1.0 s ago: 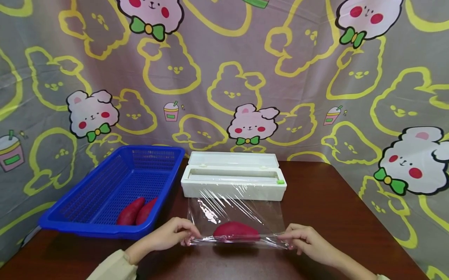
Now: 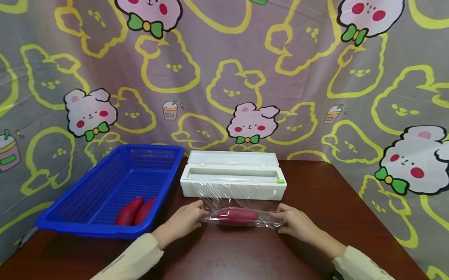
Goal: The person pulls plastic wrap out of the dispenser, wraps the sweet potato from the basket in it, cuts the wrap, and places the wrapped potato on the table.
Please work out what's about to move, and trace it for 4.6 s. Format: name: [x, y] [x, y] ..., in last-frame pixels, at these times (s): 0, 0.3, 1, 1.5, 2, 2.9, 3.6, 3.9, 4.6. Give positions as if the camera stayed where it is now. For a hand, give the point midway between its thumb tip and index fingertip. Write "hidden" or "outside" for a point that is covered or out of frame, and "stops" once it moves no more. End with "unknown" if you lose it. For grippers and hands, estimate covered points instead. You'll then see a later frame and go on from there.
red sweet potato: [236, 216] [236, 216] [239, 211] [238, 203] [239, 202] [240, 191] [236, 188] stops
clear plastic wrap: [237, 207] [236, 206] [239, 204] [239, 199] [238, 198] [239, 190] [235, 187] stops
left hand: [205, 221] [205, 216] [204, 210] [203, 199] [212, 207] [213, 195] [216, 184] [217, 183] [222, 192]
right hand: [274, 224] [273, 221] [277, 215] [272, 200] [266, 205] [265, 192] [252, 188] stops

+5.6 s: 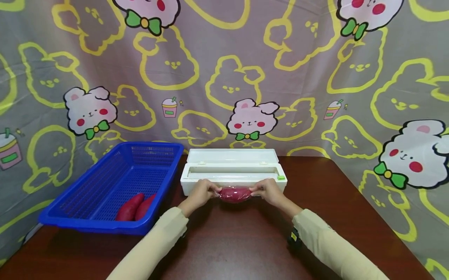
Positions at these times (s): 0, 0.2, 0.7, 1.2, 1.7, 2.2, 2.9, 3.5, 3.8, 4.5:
red sweet potato: [235, 194] [235, 196] [236, 200] [242, 201] [236, 199] stops
clear plastic wrap: [235, 192] [235, 193] [235, 195] [244, 194] [220, 197] stops
left hand: [219, 194] [218, 194] [221, 201] [232, 195] [262, 183] [274, 179] [280, 173] [282, 176] [282, 177] [276, 178]
right hand: [250, 194] [250, 194] [254, 199] [278, 183] [275, 180] [273, 181] [275, 180] [278, 180] [276, 179] [274, 179]

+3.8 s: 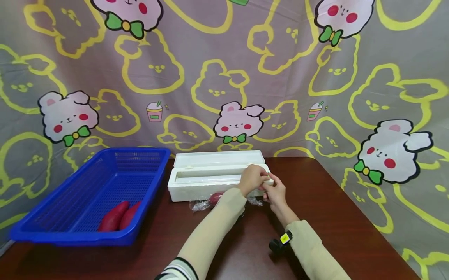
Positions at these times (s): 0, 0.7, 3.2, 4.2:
white plastic wrap dispenser with green cutter: [219, 177] [220, 177] [227, 175] [228, 177]
left hand: [269, 178] [263, 179] [199, 178] [185, 177]

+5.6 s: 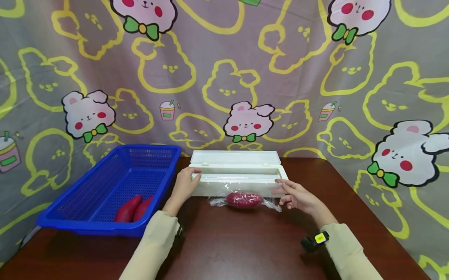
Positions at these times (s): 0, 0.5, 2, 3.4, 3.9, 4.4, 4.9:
red sweet potato: [244, 200] [244, 200] [246, 202] [246, 215] [246, 217] [245, 208] [248, 202]
clear plastic wrap: [244, 196] [247, 197] [246, 201] [246, 214] [245, 216] [245, 207] [248, 202]
left hand: [200, 173] [218, 171] [232, 206] [237, 225] [237, 224] [237, 210] [238, 198]
right hand: [279, 183] [282, 183] [258, 209] [252, 219] [253, 223] [251, 212] [251, 207]

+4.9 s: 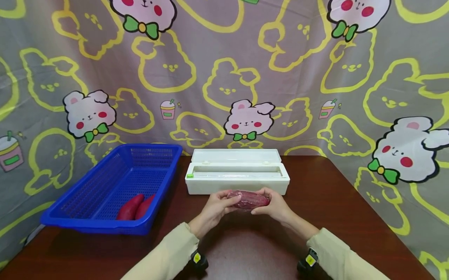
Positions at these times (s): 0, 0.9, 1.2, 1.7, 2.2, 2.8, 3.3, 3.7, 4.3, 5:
red sweet potato: [248, 200] [250, 193] [261, 184] [293, 169] [309, 177] [314, 181] [313, 183] stops
clear plastic wrap: [248, 200] [250, 193] [261, 184] [293, 169] [309, 177] [314, 181] [313, 183] stops
left hand: [239, 196] [237, 189] [237, 193] [240, 198] [241, 201] [240, 202] [241, 203] [233, 192] [213, 178] [204, 180]
right hand: [252, 205] [256, 196] [270, 190] [302, 176] [318, 183] [322, 187] [319, 188] [311, 174] [279, 174] [272, 176]

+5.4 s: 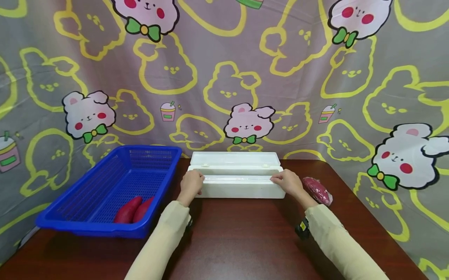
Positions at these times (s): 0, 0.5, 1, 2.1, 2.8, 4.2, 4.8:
clear plastic wrap: hidden [239, 173] [240, 172] [237, 172] [236, 170] [236, 167] [234, 166]
left hand: [204, 180] [202, 174] [203, 170] [202, 167] [201, 163] [200, 156] [199, 152]
right hand: [272, 179] [275, 176] [273, 172] [269, 170] [272, 166] [272, 157] [271, 154]

